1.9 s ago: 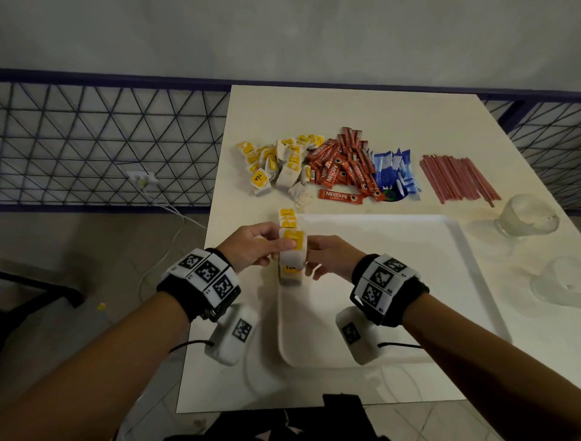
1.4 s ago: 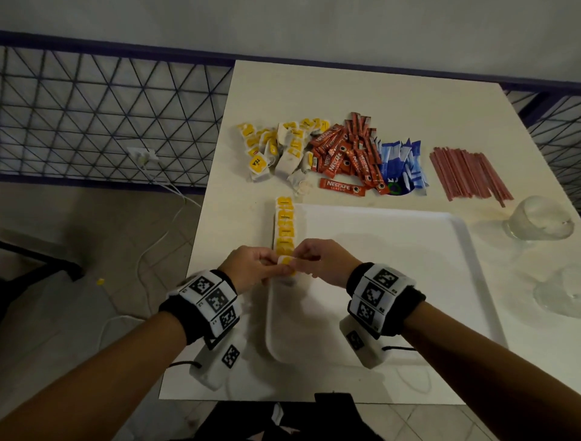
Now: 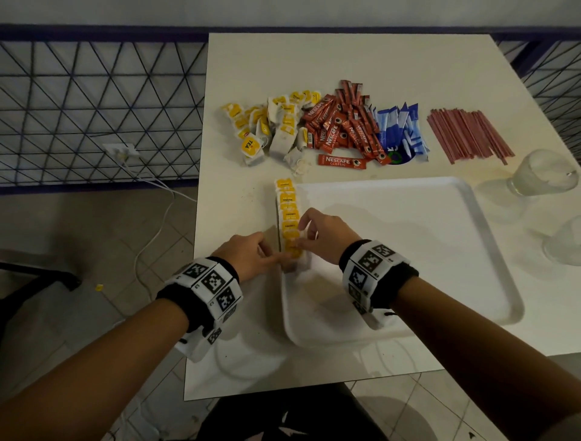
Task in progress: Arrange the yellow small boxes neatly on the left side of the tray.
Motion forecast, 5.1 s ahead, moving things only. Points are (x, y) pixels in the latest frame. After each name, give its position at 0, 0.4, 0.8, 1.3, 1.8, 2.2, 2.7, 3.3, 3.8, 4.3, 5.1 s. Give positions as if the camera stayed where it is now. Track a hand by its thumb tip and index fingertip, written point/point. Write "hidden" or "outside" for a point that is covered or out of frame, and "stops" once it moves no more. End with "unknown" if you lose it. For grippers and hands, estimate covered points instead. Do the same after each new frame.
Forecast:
yellow-label tea bag packet: hidden (260, 235) (278, 223) (292, 218) (292, 223) (302, 229) (299, 241) (294, 271) (292, 264) stops
left hand: (295, 253)/(271, 255) (252, 175)/(282, 216) (268, 193)/(287, 219) (285, 222)/(279, 234) (284, 223)/(286, 223) (292, 234)/(290, 228) (293, 240)/(285, 239) (296, 269)/(284, 266) (300, 271)/(271, 264) (294, 257)/(266, 256) (254, 153)/(243, 157)
right hand: (292, 238)/(297, 230) (261, 240)/(263, 225) (284, 218)/(293, 220) (296, 208)/(296, 204) (307, 213)/(313, 213) (302, 216)/(298, 220) (312, 240)/(308, 242) (298, 261)/(297, 256) (293, 249)/(294, 245) (290, 233)/(296, 229) (278, 144)/(295, 108)

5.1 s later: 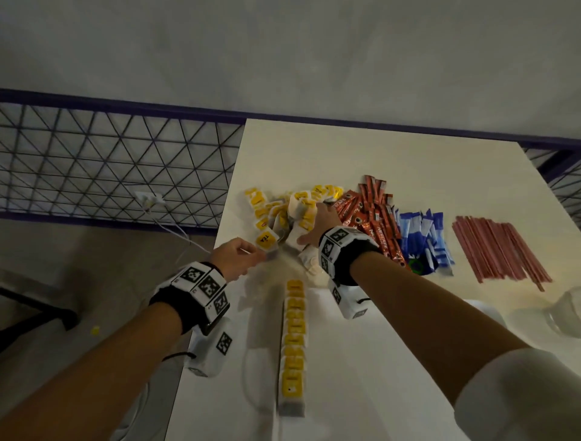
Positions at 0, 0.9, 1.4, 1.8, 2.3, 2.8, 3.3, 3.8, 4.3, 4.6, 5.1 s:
white tea bag packet: hidden (308, 241) (291, 297) (286, 333) (291, 381) outside (290, 429) (292, 420) outside stops
yellow-label tea bag packet: hidden hidden hidden (272, 335) (254, 373) (249, 409) (261, 401) (270, 400) (266, 409) (264, 414) (272, 415)
yellow-label tea bag packet: hidden hidden hidden hidden hidden hidden hidden hidden (252, 406) (246, 411) (234, 388)
left hand: (268, 251)/(256, 254) (278, 228)/(280, 241) (293, 249)/(316, 268) (280, 300)/(294, 302) (287, 372)/(278, 370) (271, 423)/(271, 419) (287, 412)/(270, 410) (296, 427)/(283, 391) outside/(290, 406) outside/(300, 393) (267, 387)/(268, 390)
right hand: (294, 241)/(317, 203) (307, 237)/(312, 222) (286, 274)/(291, 258) (288, 311)/(304, 311) (286, 355)/(293, 342) (290, 426)/(298, 425) (295, 394)/(300, 398) (290, 387)/(300, 388) (278, 398)/(275, 373) (280, 391)/(275, 378) (276, 389)/(288, 397)

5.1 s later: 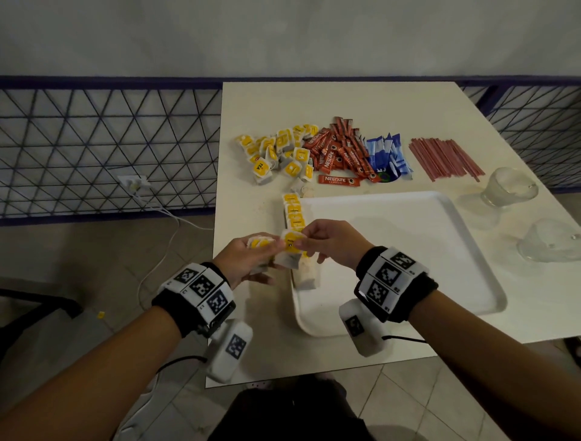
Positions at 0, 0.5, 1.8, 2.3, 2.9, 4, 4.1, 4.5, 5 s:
yellow-label tea bag packet: (292, 246) (309, 274) (303, 278) stops
yellow-label tea bag packet: (261, 244) (281, 279) hidden (293, 258) (312, 260) (310, 296) (308, 294) (304, 289) (306, 288)
yellow-label tea bag packet: hidden hidden hidden hidden (282, 263) (275, 291) (271, 289) (274, 289) (277, 289)
left hand: (285, 239)/(286, 242) (305, 277)/(301, 286) (315, 289)/(289, 287) (320, 273)/(320, 255) (296, 234)/(321, 250) (303, 298)/(297, 293) (300, 294)/(292, 292) (319, 300)/(294, 296) (311, 303)/(297, 280)
right hand: (291, 242)/(301, 241) (307, 269)/(317, 268) (304, 272)/(314, 270) (299, 260)/(299, 253) (311, 249)/(309, 241) (315, 296)/(315, 294) (311, 292)/(311, 288) (305, 282)/(311, 279) (304, 276)/(315, 265)

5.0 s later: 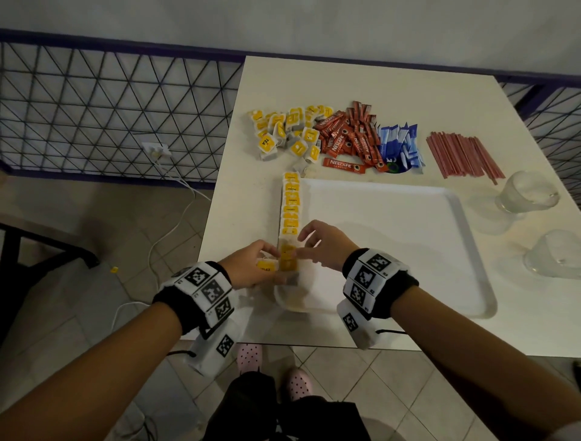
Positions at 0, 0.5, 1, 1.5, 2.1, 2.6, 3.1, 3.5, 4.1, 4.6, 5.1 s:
yellow-label tea bag packet: (267, 265) (279, 245) (294, 264) (290, 275) (287, 272) (292, 276) stops
yellow-label tea bag packet: hidden hidden hidden hidden hidden hidden hidden hidden (305, 112) (299, 115) (289, 199)
yellow-label tea bag packet: hidden hidden hidden hidden hidden hidden hidden hidden hidden (275, 114) (263, 206)
left hand: (290, 278)/(280, 255) (298, 262)/(294, 240) (299, 270)/(297, 276) (291, 286)/(288, 283) (296, 288)/(276, 276) (266, 202)/(252, 197) (251, 147)/(242, 144) (273, 120)/(267, 111) (281, 112)/(270, 115) (275, 113)/(278, 114) (275, 192)/(274, 196)
right hand: (287, 251)/(299, 242) (283, 244)/(294, 246) (298, 265)/(309, 264) (292, 275)/(302, 275) (287, 266)/(299, 263) (304, 190)/(315, 188) (288, 142)/(297, 127) (285, 123)/(294, 108) (301, 114)/(304, 104) (298, 108)/(299, 105) (283, 196)/(292, 193)

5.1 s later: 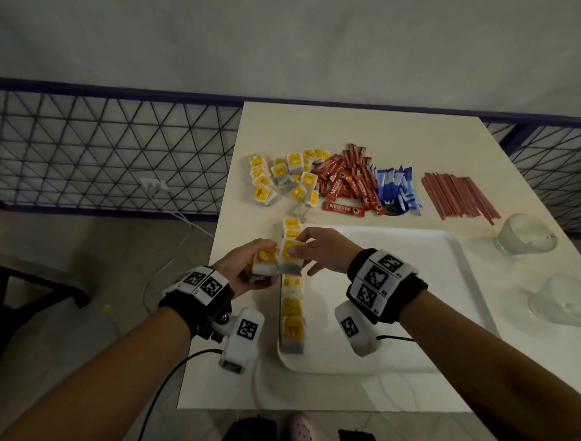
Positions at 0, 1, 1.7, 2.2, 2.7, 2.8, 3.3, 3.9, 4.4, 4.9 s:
yellow-label tea bag packet: (291, 254) (295, 336) stops
yellow-label tea bag packet: (265, 260) (252, 344) (257, 350) (274, 310) (288, 265) (285, 259) (302, 248) (314, 225) (312, 222) (312, 217)
yellow-label tea bag packet: hidden hidden hidden hidden hidden hidden (275, 247) (262, 240) (281, 223) (282, 221)
left hand: (277, 245)/(276, 250) (258, 325)/(261, 318) (262, 327)/(265, 322) (271, 272)/(281, 283) (290, 228)/(298, 242) (291, 225)/(296, 240) (298, 245)/(296, 247) (277, 222)/(277, 222) (296, 209)/(298, 212) (287, 195)/(299, 210)
right hand: (285, 250)/(295, 248) (290, 336)/(296, 328) (289, 361)/(295, 339) (286, 289)/(298, 294) (289, 253)/(301, 255) (291, 246)/(300, 247) (305, 242)/(308, 240) (310, 223)/(312, 223) (314, 211)/(315, 213) (307, 207)/(307, 204)

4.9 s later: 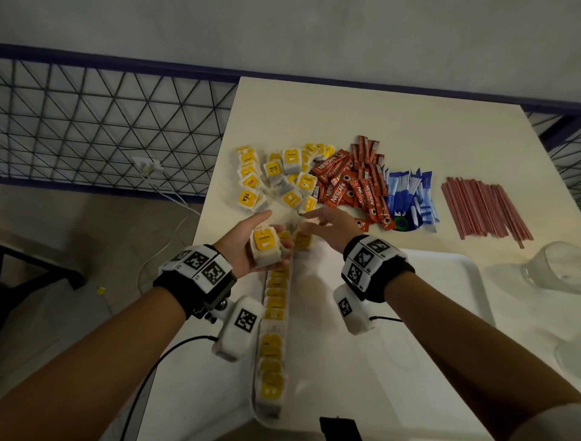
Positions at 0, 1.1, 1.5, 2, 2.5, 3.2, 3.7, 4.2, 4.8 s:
yellow-label tea bag packet: (265, 245) (301, 250) (305, 257) (303, 246) (303, 248) (303, 248) (303, 248) (303, 248) hidden
yellow-label tea bag packet: hidden (267, 253) (259, 262) (251, 264) (253, 268) (296, 248) (321, 262) (306, 256) (306, 262)
yellow-label tea bag packet: hidden hidden hidden hidden hidden (275, 272) (258, 239) (272, 244) (270, 256)
left hand: (274, 210)/(287, 230) (291, 249)/(289, 250) (284, 261)/(286, 264) (273, 264)/(276, 263) (265, 236)/(275, 256) (287, 222)/(305, 254) (280, 247)/(276, 251) (286, 254)/(281, 254) (284, 203)/(302, 244)
right hand: (299, 222)/(301, 215) (297, 248)/(308, 247) (300, 257)/(312, 260) (300, 248)/(313, 245) (301, 240)/(311, 237) (296, 248)/(309, 248) (320, 263)/(331, 263) (314, 252)/(311, 244) (289, 242)/(296, 231)

